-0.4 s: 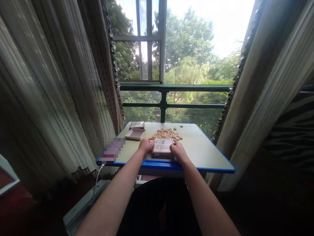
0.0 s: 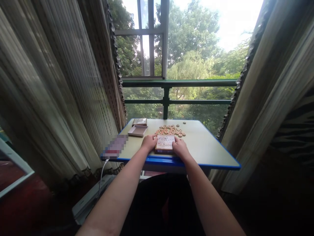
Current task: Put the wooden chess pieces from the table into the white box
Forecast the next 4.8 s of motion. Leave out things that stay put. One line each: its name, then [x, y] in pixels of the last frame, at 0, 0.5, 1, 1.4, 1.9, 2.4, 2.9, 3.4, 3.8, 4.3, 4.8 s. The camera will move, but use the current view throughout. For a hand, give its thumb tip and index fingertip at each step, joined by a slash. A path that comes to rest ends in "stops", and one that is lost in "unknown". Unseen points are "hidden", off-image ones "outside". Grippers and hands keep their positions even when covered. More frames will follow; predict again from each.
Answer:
printed chess box lid: [165, 143] [165, 142] [166, 142] [166, 142] [166, 142] [167, 144] [166, 145] [167, 145] [180, 146] [201, 142] [201, 131]
left hand: [157, 137]/[157, 135] [157, 136]/[158, 135] [159, 135]/[160, 133] [159, 135]/[160, 133] [159, 135]/[161, 134] [160, 137]/[161, 139] [161, 136]/[161, 139] [168, 154]/[163, 144] [179, 157]/[174, 151] [201, 151]/[194, 146] [199, 138]/[194, 134]
right hand: [174, 141]/[174, 136] [175, 139]/[174, 135] [174, 139]/[174, 134] [174, 139]/[174, 134] [174, 139]/[175, 134] [176, 141]/[173, 138] [175, 141]/[173, 138] [176, 142]/[174, 139] [189, 146]/[188, 143] [209, 142]/[208, 139] [206, 137]/[203, 132]

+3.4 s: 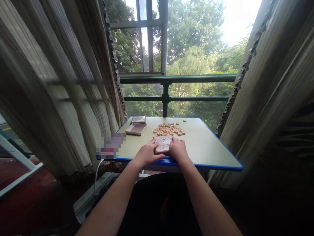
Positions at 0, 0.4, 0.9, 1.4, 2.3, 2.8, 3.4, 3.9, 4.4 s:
printed chess box lid: [163, 144] [176, 145] [199, 141] [199, 129] [197, 121] [196, 121] [198, 118] [195, 120] [195, 120]
left hand: [163, 154]/[159, 144] [175, 157]/[171, 151] [198, 150]/[192, 145] [198, 136]/[193, 133] [192, 126]/[191, 124] [191, 126]/[191, 124] [193, 123]/[191, 116] [169, 120]/[165, 119] [145, 132]/[140, 129]
right hand: [172, 141]/[171, 138] [186, 145]/[185, 142] [207, 141]/[207, 138] [205, 136]/[202, 131] [202, 125]/[200, 122] [202, 125]/[201, 123] [202, 122]/[200, 116] [182, 125]/[180, 124] [157, 132]/[158, 130]

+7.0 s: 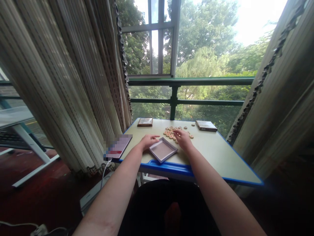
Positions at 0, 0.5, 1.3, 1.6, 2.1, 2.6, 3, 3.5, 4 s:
shallow white box: [163, 150] [161, 148] [164, 154] [165, 154] [165, 155] [165, 156] [165, 156] [171, 155] [171, 155]
left hand: [157, 141]/[159, 137] [153, 143]/[159, 137] [156, 142]/[157, 142] stops
right hand: [173, 132]/[170, 132] [171, 140]/[170, 140] [174, 138]/[171, 139] [171, 140]/[170, 140] [170, 141]/[170, 139] [171, 136]/[171, 135] [173, 138]/[174, 137] [170, 142]/[171, 141] [176, 136]/[177, 136]

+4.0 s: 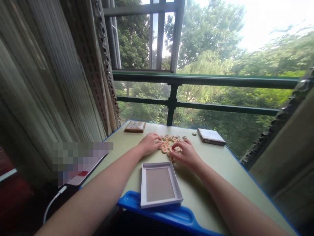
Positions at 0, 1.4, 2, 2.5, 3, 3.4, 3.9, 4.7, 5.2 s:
round wooden chess piece: hidden hidden hidden hidden hidden hidden [163, 152] [156, 149] [157, 145]
left hand: [162, 142]/[162, 141] [156, 143]/[159, 143] [163, 146]/[164, 141] [158, 142]/[164, 142] [155, 139]/[160, 139] [163, 153]/[165, 150] [161, 150]/[165, 147] [159, 152]/[158, 148] [157, 149]/[157, 144]
right hand: [171, 151]/[173, 150] [165, 153]/[165, 151] [186, 143]/[182, 141] [182, 146]/[179, 145] [174, 150]/[172, 149] [170, 155]/[169, 154] [170, 154]/[167, 150] [165, 152]/[165, 150] [166, 151]/[168, 150]

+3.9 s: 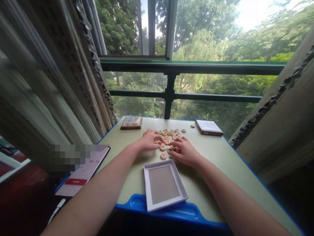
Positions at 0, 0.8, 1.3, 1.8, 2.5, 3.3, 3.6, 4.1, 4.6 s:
round wooden chess piece: [162, 148] [156, 147] [156, 143] [157, 140] [145, 159] [148, 163] [147, 164] [148, 168] [149, 167]
round wooden chess piece: hidden [166, 147] [167, 147] [172, 144] [159, 172] [155, 183] [155, 182] [154, 182] [153, 185]
left hand: [160, 147]/[164, 143] [158, 150]/[157, 145] [156, 148]/[155, 142] [159, 144]/[158, 140] [147, 167]/[146, 158] [149, 173]/[149, 163] [150, 174]/[149, 162] [147, 170]/[150, 163] [146, 169]/[150, 163]
right hand: [169, 150]/[166, 146] [164, 149]/[164, 146] [166, 148]/[167, 147] [172, 144]/[172, 144] [160, 174]/[159, 171] [155, 187]/[159, 184] [154, 184]/[155, 178] [153, 184]/[146, 178] [152, 185]/[147, 182]

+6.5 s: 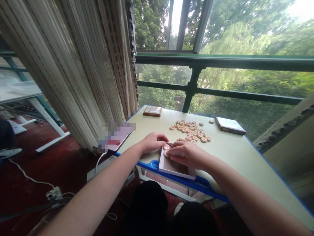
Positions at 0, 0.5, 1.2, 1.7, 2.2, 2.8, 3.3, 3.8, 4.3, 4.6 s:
round wooden chess piece: hidden hidden hidden hidden [190, 138] [190, 139] [174, 144] stops
round wooden chess piece: hidden hidden hidden hidden hidden [179, 123] [177, 129] [167, 134] [169, 138] [168, 137]
left hand: [166, 143]/[169, 143] [165, 144]/[169, 144] [166, 142]/[169, 143] [168, 139]/[172, 140] [171, 138]/[173, 141] [182, 120]/[181, 123] [180, 125]/[178, 129] [171, 135]/[169, 137] [171, 140]/[171, 139] [167, 141]/[169, 140]
right hand: [172, 156]/[166, 156] [173, 156]/[167, 154] [195, 129]/[193, 131] [193, 133]/[191, 134] [193, 134]/[193, 134] [192, 134]/[192, 134] [176, 142]/[176, 142] [174, 145]/[172, 143] [174, 150]/[173, 143] [176, 154]/[178, 146]

